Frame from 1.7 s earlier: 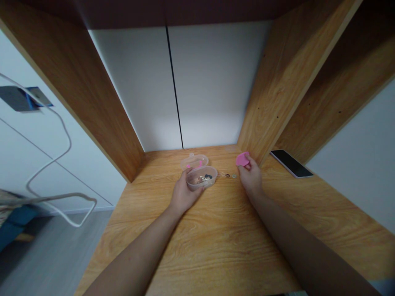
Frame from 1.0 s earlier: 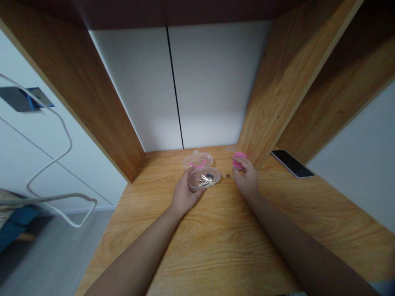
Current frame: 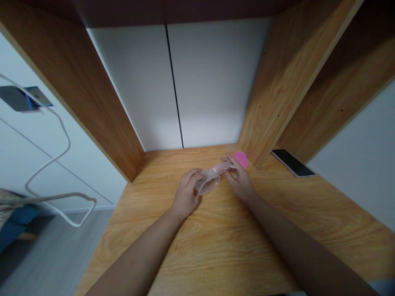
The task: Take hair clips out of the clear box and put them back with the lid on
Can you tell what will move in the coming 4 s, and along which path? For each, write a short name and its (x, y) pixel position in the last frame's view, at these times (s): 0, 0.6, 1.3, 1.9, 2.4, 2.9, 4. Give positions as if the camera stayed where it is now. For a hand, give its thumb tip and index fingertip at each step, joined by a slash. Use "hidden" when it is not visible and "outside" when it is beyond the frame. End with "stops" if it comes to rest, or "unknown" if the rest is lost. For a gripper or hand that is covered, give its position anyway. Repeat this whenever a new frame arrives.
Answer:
clear plastic box with hinged lid: (208, 181) (206, 180) (205, 177) (205, 177) (214, 181) (198, 169) (185, 167)
black hair clip: hidden hidden (213, 187) (214, 190) (214, 190) (214, 190) (200, 180)
brown wire hair clip: hidden hidden (219, 192) (220, 192) (220, 192) (220, 192) (205, 184)
left hand: (198, 188)/(205, 179) (197, 188)/(210, 182) (195, 187)/(209, 181) (196, 186)/(199, 173) (204, 190)/(205, 172) (199, 181)/(185, 165) (191, 176)/(175, 166)
right hand: (224, 170)/(226, 153) (228, 172)/(223, 162) (228, 171)/(226, 161) (230, 168)/(235, 168) (226, 169)/(222, 159) (227, 169)/(219, 168) (208, 191)/(200, 177)

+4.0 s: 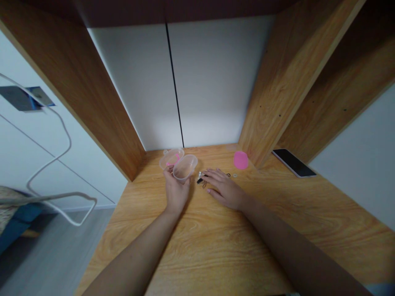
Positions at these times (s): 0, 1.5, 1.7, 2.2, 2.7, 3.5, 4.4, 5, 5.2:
clear plastic box with hinged lid: (185, 167) (197, 172) (198, 172) (198, 172) (198, 172) (198, 172) (199, 172) (203, 175) (204, 176)
black hair clip: (200, 180) (210, 189) (210, 189) (210, 189) (214, 191) (219, 178) (218, 172) (211, 178) (208, 179)
brown wire hair clip: (205, 184) (220, 194) stops
left hand: (191, 175)/(175, 166) (197, 184)/(187, 165) (196, 183)/(187, 165) (197, 183)/(187, 165) (197, 183)/(188, 165) (197, 183)/(188, 165) (197, 184)/(189, 165) (203, 187)/(196, 168) (203, 187)/(197, 168)
right hand: (208, 190)/(200, 177) (228, 174)/(221, 169) (226, 173)/(225, 169) (214, 189)/(212, 185) (217, 196)/(211, 192) (218, 174)/(217, 175) (224, 169)/(223, 166) (218, 174)/(215, 172) (217, 175)/(213, 173)

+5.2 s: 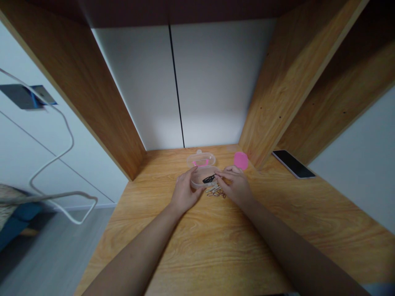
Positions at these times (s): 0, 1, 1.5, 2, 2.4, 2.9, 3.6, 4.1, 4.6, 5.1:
silver hair clip: (214, 188) (215, 187) (211, 181) (210, 187) (211, 187) (210, 176) (211, 178) (210, 182) (208, 180) (208, 180)
right hand: (217, 176)/(214, 173) (219, 187)/(220, 187) (216, 183)/(214, 182) (216, 185)/(214, 184) (214, 187)/(210, 186) (219, 177)/(214, 176) (217, 177)/(215, 177) (217, 178)/(215, 177) (217, 194)/(220, 192) (225, 201)/(223, 196)

